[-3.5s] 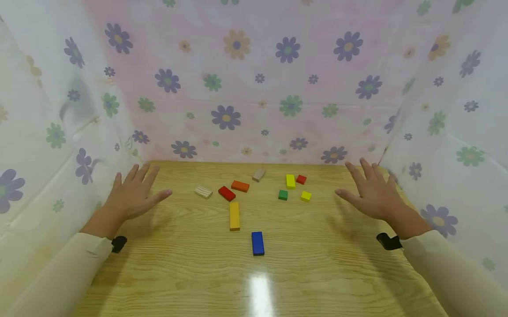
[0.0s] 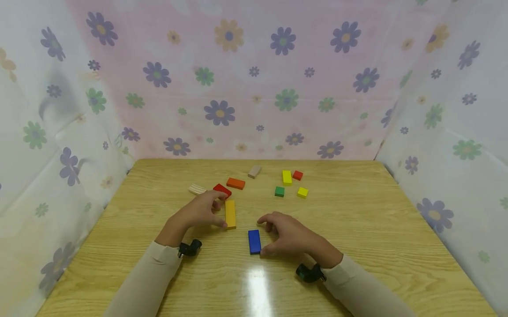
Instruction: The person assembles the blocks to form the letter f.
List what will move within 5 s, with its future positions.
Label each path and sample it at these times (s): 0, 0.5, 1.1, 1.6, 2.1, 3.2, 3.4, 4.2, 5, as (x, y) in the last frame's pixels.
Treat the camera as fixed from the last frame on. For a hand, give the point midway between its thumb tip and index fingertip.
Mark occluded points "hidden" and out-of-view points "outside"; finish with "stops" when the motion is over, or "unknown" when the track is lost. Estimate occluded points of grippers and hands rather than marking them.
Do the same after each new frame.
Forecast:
long yellow-orange block: (231, 214) (231, 214) (231, 214) (231, 215) (232, 215) (236, 215) (237, 215) (242, 219) (247, 222)
blue block: (254, 241) (254, 241) (254, 241) (254, 242) (255, 242) (256, 242) (256, 244) (256, 250) (254, 253)
left hand: (232, 212) (232, 215) (233, 216) (233, 216) (234, 217) (239, 217) (240, 217) (244, 221) (249, 224)
right hand: (263, 239) (263, 242) (262, 245) (262, 245) (262, 244) (262, 244) (263, 245) (264, 253) (263, 256)

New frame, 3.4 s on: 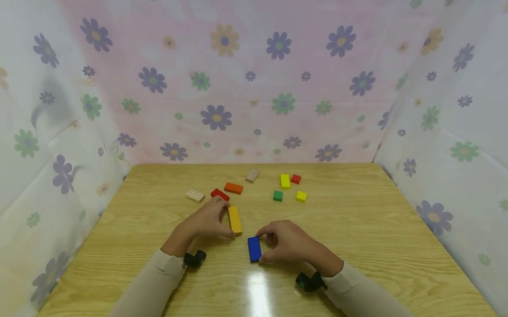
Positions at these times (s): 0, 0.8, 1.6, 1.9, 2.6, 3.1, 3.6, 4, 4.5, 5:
long yellow-orange block: (235, 220) (240, 224) (245, 227) (246, 228) (248, 229) stops
blue block: (255, 249) (254, 256) (252, 259) stops
left hand: (238, 222) (242, 226) (247, 229) (248, 229) (250, 231) stops
right hand: (262, 251) (263, 259) (261, 262) stops

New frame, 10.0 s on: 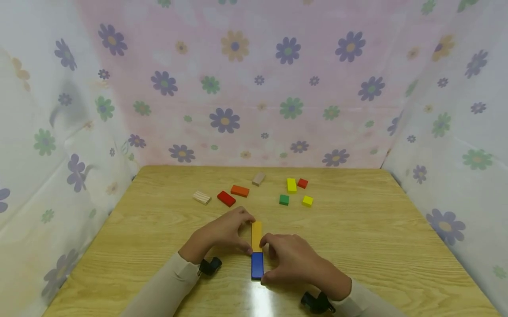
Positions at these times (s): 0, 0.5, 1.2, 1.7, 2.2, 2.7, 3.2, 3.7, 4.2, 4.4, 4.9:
left hand: (259, 237) (259, 237) (259, 239) (259, 240) (260, 240) (259, 240) (258, 237) (247, 211) (234, 197) (232, 196) (229, 195)

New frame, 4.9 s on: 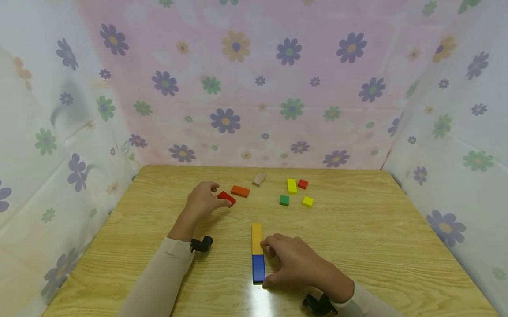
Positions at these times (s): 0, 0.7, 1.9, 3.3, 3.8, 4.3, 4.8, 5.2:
red rectangular block: (227, 199) (227, 199) (226, 198) (233, 196) (240, 199) (249, 202) (255, 207) (256, 210)
left hand: (230, 195) (230, 199) (230, 206) (236, 199) (244, 204) (251, 204) (258, 208) (259, 212)

